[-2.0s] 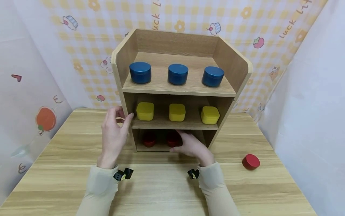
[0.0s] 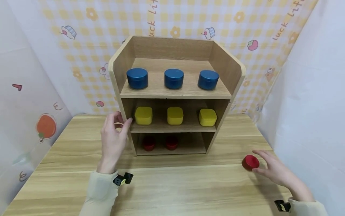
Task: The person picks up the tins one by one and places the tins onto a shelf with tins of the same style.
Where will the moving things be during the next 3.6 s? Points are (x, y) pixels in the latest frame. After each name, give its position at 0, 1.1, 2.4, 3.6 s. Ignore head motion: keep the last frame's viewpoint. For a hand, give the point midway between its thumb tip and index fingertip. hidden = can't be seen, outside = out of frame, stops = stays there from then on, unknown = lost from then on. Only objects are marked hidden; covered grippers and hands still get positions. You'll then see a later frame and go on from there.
small round red tin: (251, 163) (247, 161) (197, 149) (194, 143)
right hand: (252, 162) (246, 163) (194, 149) (193, 142)

